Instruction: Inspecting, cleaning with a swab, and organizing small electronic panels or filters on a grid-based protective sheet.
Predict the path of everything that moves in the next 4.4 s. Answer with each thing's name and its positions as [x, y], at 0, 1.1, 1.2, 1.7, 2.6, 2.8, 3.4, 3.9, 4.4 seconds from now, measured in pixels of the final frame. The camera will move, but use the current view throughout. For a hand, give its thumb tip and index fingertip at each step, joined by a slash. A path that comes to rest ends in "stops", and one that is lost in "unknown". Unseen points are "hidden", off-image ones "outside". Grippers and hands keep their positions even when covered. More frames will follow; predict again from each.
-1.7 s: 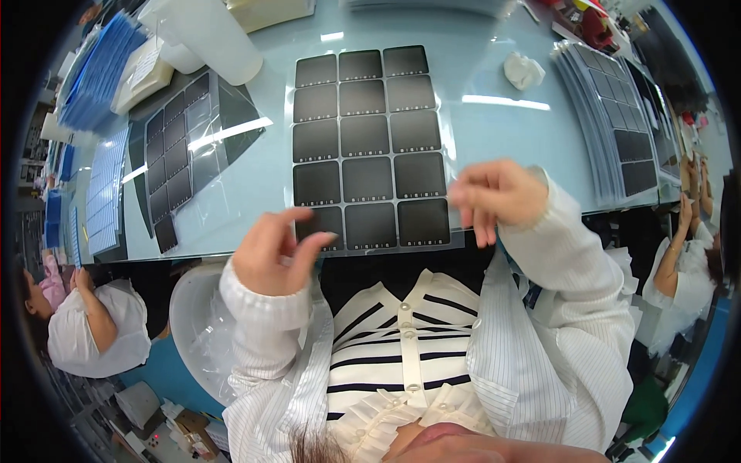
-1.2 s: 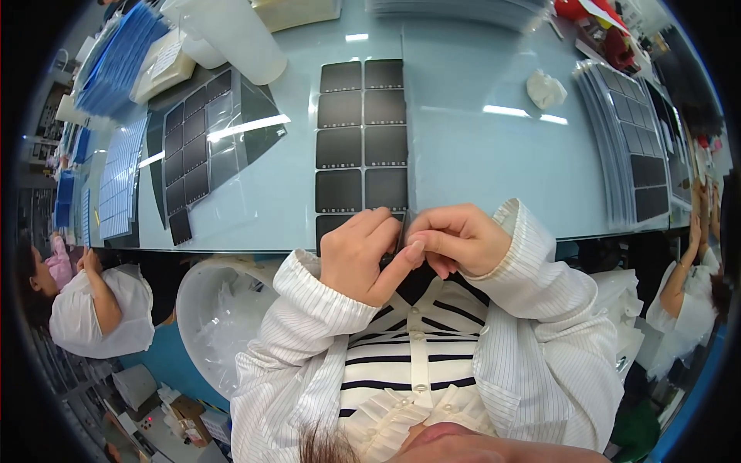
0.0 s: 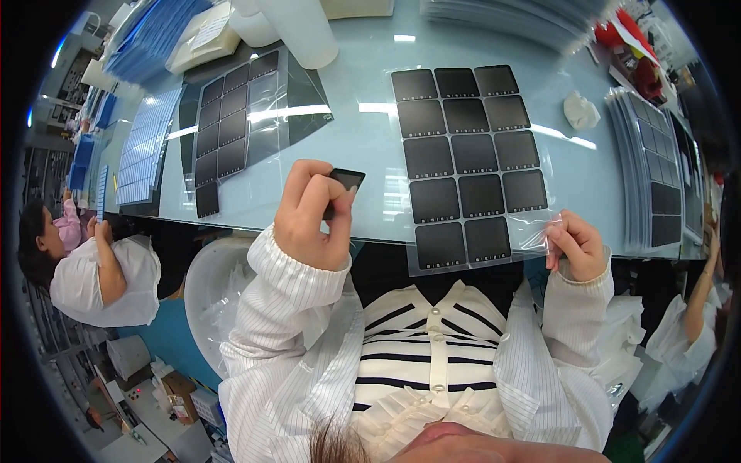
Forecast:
small dark rectangular panel: [344, 186] [358, 229] [358, 226] [354, 210] [366, 246] [361, 218] [350, 197] [354, 203] [355, 204]
left hand: [350, 202]/[335, 206] [359, 238]/[365, 193] [357, 232]/[366, 190] [353, 223]/[349, 169] [365, 252]/[374, 211] [360, 228]/[368, 196] [344, 224]/[340, 174] [348, 236]/[337, 169] [347, 235]/[339, 175]
right hand: [556, 229]/[555, 244] [556, 232]/[558, 246] [558, 233]/[559, 247] [558, 237]/[559, 248] [545, 259]/[556, 266] [545, 258]/[556, 266] [546, 250]/[553, 259] [551, 265]/[561, 265] [554, 270]/[560, 260]

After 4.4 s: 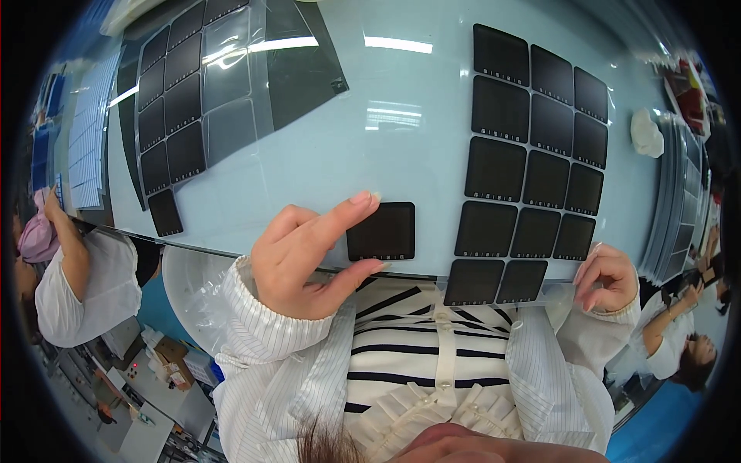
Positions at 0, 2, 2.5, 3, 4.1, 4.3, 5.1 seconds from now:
clear sheet with grid of dark panels: [542, 176] [530, 155] stops
small dark rectangular panel: [381, 230] [523, 356] [327, 429] [277, 427] [388, 402] [402, 402] [418, 399]
left hand: [366, 264]/[362, 196] [489, 354]/[536, 373] [323, 403]/outside [288, 409]/[264, 455] [369, 389]/[378, 437] [377, 383]/[389, 448] [391, 379]/[413, 442]
right hand: [579, 310]/[584, 292] [526, 351]/[575, 343] [552, 203]/[570, 170] [554, 184]/[563, 163] [552, 191]/[563, 168] [552, 193]/[563, 171] unknown

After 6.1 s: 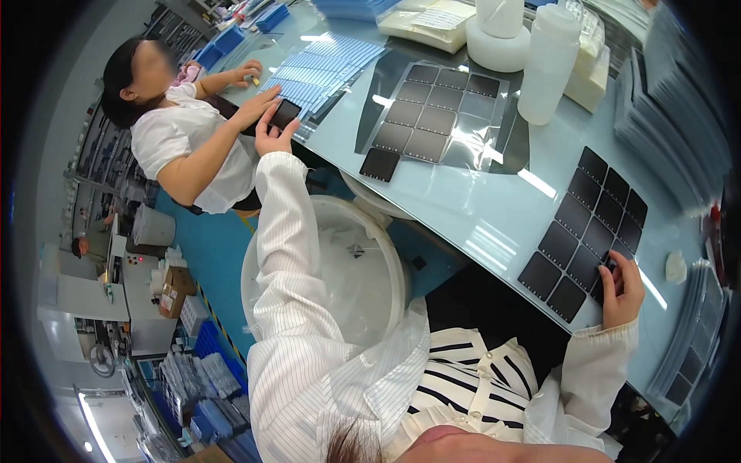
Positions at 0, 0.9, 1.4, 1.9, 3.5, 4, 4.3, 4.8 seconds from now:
small dark rectangular panel: [284, 115] [267, 112] [261, 117] [255, 119] hidden hidden hidden hidden
left hand: [301, 122]/[277, 106] [270, 107]/[268, 95] [266, 112]/[261, 109] [262, 110]/[255, 105] [451, 182]/[451, 153] [538, 255]/[541, 213] [538, 210]/[531, 194] [548, 250]/[549, 213]
right hand: [606, 269]/[613, 254] [608, 269]/[614, 257] [608, 268]/[614, 257] [608, 269]/[613, 258] [607, 274]/[615, 262] [636, 293]/[640, 270] [643, 266]/[642, 255] [635, 243]/[635, 244]

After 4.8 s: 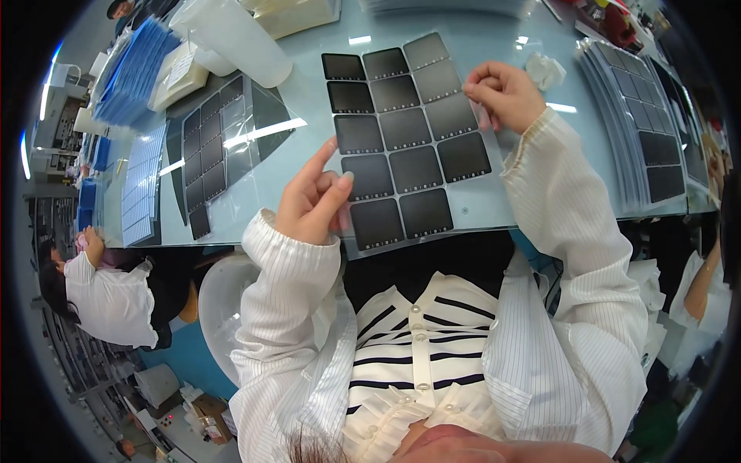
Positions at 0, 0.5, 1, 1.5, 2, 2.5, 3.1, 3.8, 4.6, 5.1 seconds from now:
clear sheet with grid of dark panels: [405, 133] [393, 86] [420, 75] [404, 82] [418, 83] [413, 90] [360, 140] [367, 159] [396, 188] [395, 199]
left hand: [347, 181]/[334, 146] [290, 172]/[268, 121] [298, 161]/[265, 93] [273, 169]/[241, 101] [294, 169]/[266, 101] [291, 186]/[262, 118] [258, 235]/[235, 186] [268, 249]/[244, 198] [304, 270]/[294, 228] [307, 275]/[298, 240]
right hand: [467, 88]/[472, 88] [532, 43]/[515, 24] [578, 29]/[561, 5] [587, 20]/[572, 13] [582, 40]/[574, 16] [572, 52]/[564, 33] [507, 104]/[510, 92] [511, 128]/[518, 117] [516, 179]/[531, 176] [514, 205]/[528, 197]

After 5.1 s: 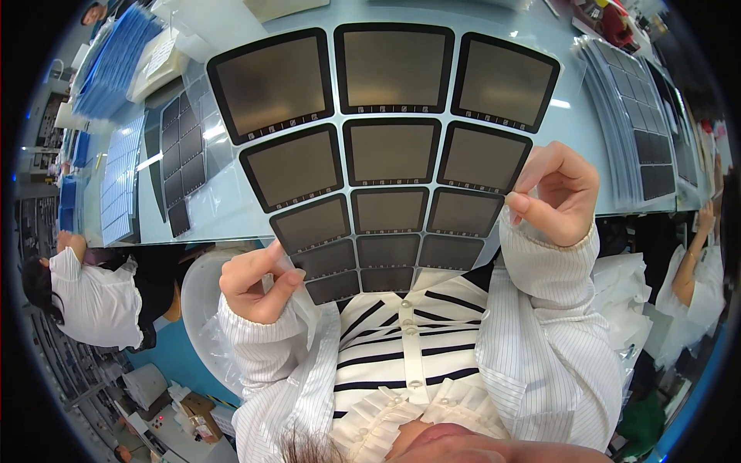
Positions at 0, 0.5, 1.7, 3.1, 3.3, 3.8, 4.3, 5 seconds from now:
clear sheet with grid of dark panels: [389, 191] [389, 199] [396, 184] [387, 209] [383, 210] [381, 198] [394, 183] [410, 173]
left hand: [293, 272]/[284, 236] [294, 276]/[288, 236] [292, 254]/[295, 204] [293, 278]/[285, 223] [291, 280]/[282, 224] [304, 269]/[294, 213] [325, 252]/[310, 194] [342, 225]/[329, 172]
right hand: [515, 199]/[530, 192] [510, 204]/[524, 197] [509, 137]/[500, 132] [502, 171]/[502, 165] [498, 176]/[499, 167] [495, 167]/[500, 157] [500, 139]/[503, 132] [508, 123]/[505, 117]

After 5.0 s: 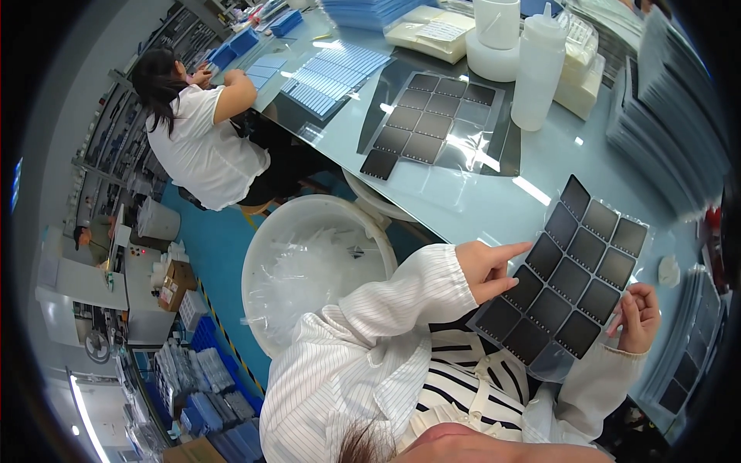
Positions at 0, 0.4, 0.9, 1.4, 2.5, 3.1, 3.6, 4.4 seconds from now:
clear sheet with grid of dark panels: [566, 282] [568, 272] [575, 275] [574, 263] [582, 256] [571, 287] [564, 283] [557, 278]
small stack of dark panels: hidden hidden hidden [569, 296] [577, 277] [603, 257] [607, 251] [611, 244]
left hand: [509, 281]/[528, 241] [519, 268]/[533, 233] [551, 312]/[553, 289] [563, 303]/[552, 297] [583, 285]/[560, 281] [604, 264]/[582, 255] [601, 266]/[577, 252] [615, 231]/[595, 229]
right hand: [630, 294]/[631, 289] [628, 289]/[626, 279] [588, 314]/[584, 328] [584, 312]/[576, 322] [587, 322]/[581, 295] [583, 312]/[591, 292] [592, 286]/[590, 279] [605, 264]/[605, 260]

